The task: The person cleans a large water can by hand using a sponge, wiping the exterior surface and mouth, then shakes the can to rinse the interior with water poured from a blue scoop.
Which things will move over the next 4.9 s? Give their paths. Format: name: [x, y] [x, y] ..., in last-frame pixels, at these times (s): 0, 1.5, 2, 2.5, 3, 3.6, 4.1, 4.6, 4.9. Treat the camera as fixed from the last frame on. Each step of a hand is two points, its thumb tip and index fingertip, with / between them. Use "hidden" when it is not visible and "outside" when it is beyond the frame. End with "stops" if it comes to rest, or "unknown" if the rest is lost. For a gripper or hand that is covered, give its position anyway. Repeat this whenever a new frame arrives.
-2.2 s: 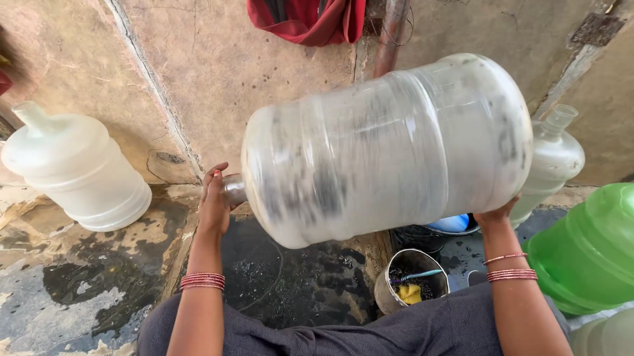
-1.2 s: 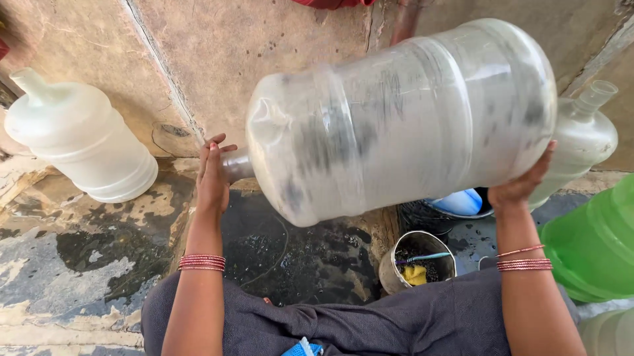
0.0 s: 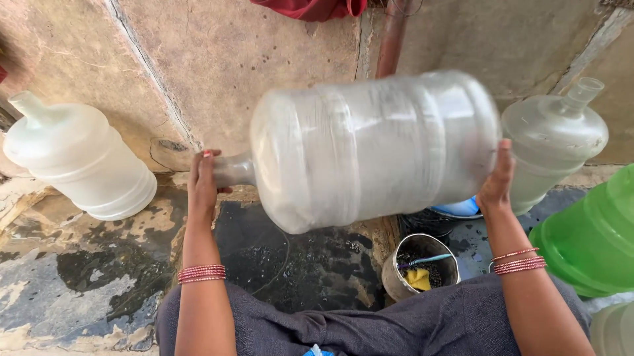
large clear plastic water can: [369, 150] [382, 158] [402, 125] [377, 196] [403, 130] [367, 185] [400, 128] [381, 200] [358, 177]
left hand: [208, 153]/[219, 153] [232, 169]/[236, 165] [209, 152]/[222, 143] [245, 172]/[249, 192] [212, 152]/[220, 137] [232, 157]/[235, 160] [214, 151]/[230, 142] [246, 173]/[251, 171] [187, 160]/[197, 155]
right hand: [507, 140]/[482, 133] [491, 149]/[486, 142] [551, 152]/[526, 124] [464, 160]/[477, 174] [556, 155]/[520, 127] [471, 158]/[465, 170] [550, 153]/[525, 122] [462, 164]/[459, 179] [476, 159]/[472, 163]

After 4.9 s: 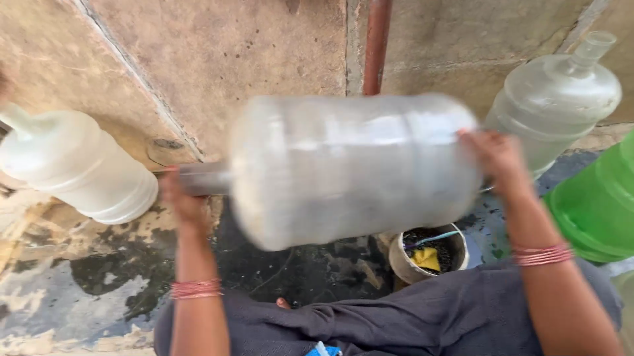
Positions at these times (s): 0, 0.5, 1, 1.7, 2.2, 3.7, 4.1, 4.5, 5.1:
large clear plastic water can: [349, 168] [361, 165] [345, 164] [304, 174] [315, 181] [376, 88] [398, 108] [381, 186] [321, 176]
left hand: [167, 168]/[179, 161] [211, 181]/[226, 189] [210, 197]/[228, 196] [138, 158]/[152, 163] [157, 176]/[171, 178] [178, 140]/[174, 131] [199, 150]/[220, 152] [234, 171]/[238, 181] [180, 187]/[192, 191]
right hand: [472, 139]/[468, 142] [450, 130]/[482, 118] [422, 169]/[473, 125] [447, 181]/[443, 162] [455, 172]/[448, 165] [605, 111]/[544, 106] [586, 124]/[527, 113] [480, 149]/[490, 147] [433, 175]/[448, 140]

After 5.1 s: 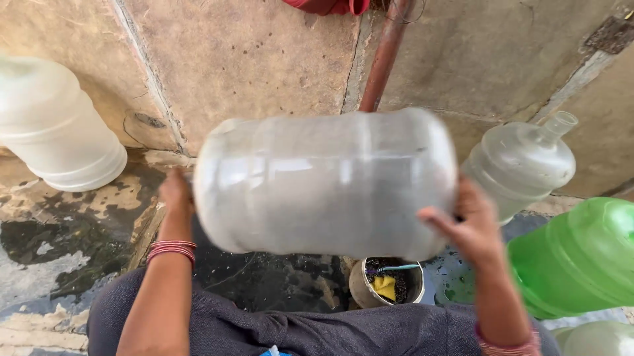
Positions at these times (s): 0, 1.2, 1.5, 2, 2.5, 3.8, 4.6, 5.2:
large clear plastic water can: [325, 184] [390, 144] [357, 220] [412, 135] [357, 220] [386, 143] [380, 193] [399, 151]
left hand: [177, 168]/[188, 175] [205, 132]/[223, 144] [236, 163]/[229, 184] [200, 131]/[212, 125] [237, 177]/[229, 194] [223, 138]/[217, 130] [237, 151]/[227, 169] [189, 136]/[179, 113]
right hand: [435, 204]/[452, 173] [542, 172]/[522, 149] [443, 186]/[450, 207] [553, 172]/[518, 137] [438, 189]/[448, 209] [516, 166]/[497, 156] [487, 177]/[479, 191] [528, 183]/[502, 157]

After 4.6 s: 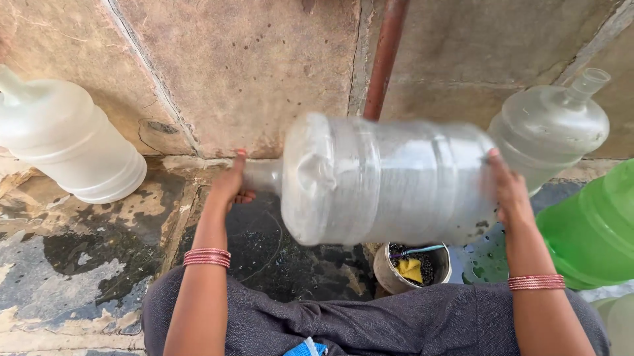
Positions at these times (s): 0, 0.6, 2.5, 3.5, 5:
large clear plastic water can: [386, 182] [399, 138] [329, 151] [347, 162] [397, 162]
left hand: [240, 153]/[232, 172] [186, 142]/[176, 120] [174, 150]/[174, 140] [275, 164]/[243, 104] [371, 175]/[345, 118]
right hand: [496, 156]/[489, 172] [538, 158]/[509, 134] [517, 146]/[518, 142] [411, 222]/[397, 211] [441, 219]/[427, 207]

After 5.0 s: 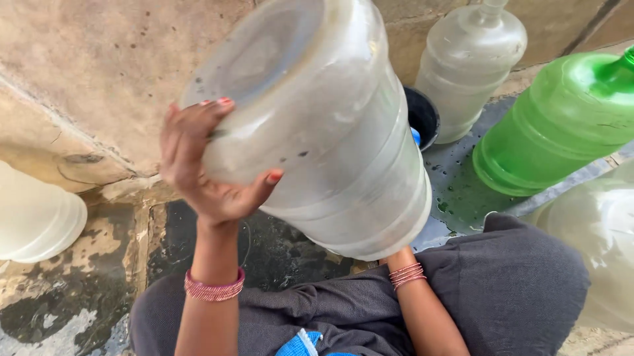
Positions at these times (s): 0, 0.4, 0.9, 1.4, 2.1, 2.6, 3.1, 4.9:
large clear plastic water can: [322, 138] [369, 131] [415, 67] [451, 109] [411, 118] [431, 2] [445, 94] [408, 89]
left hand: [273, 169]/[226, 113] [343, 123]/[308, 67] unknown
right hand: [388, 179]/[372, 171] [394, 183]/[378, 175] [401, 178]/[385, 169] [400, 182]/[384, 175] [387, 192]/[373, 186] [383, 179]/[370, 174] [385, 179]/[371, 174] [387, 184]/[374, 180]

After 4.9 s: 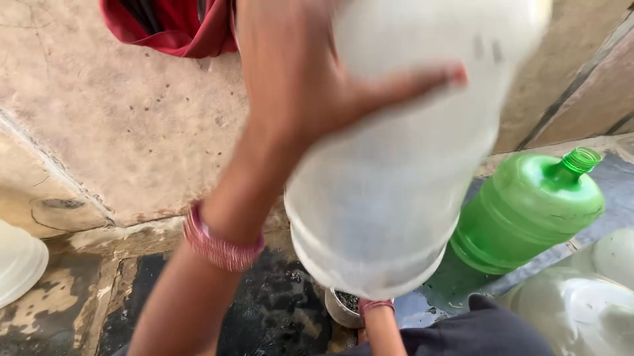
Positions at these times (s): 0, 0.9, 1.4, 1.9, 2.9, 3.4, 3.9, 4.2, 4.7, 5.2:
large clear plastic water can: [401, 148] [295, 228] [276, 245] [270, 239] stops
blue and white plastic scoop: [381, 201] [381, 201] [381, 201] [381, 201] [370, 182] [387, 192] [375, 172] [339, 131] [265, 160] [263, 151]
left hand: [439, 106]/[389, 18] [191, 276]/[204, 283] [233, 237]/[221, 220] [246, 222]/[210, 207] [284, 219]/[249, 197] [281, 225]/[250, 211] [277, 224]/[239, 206] [285, 223]/[247, 203] [287, 226]/[249, 203] [289, 226]/[252, 204]
right hand: [379, 232]/[368, 227] [414, 173]/[406, 170] [342, 183]/[337, 185] [369, 236]/[368, 239] [379, 175]/[395, 173] [386, 184]/[389, 181] [399, 164]/[398, 155] [372, 117]/[367, 105] [307, 132]/[300, 113] [305, 124]/[298, 103]

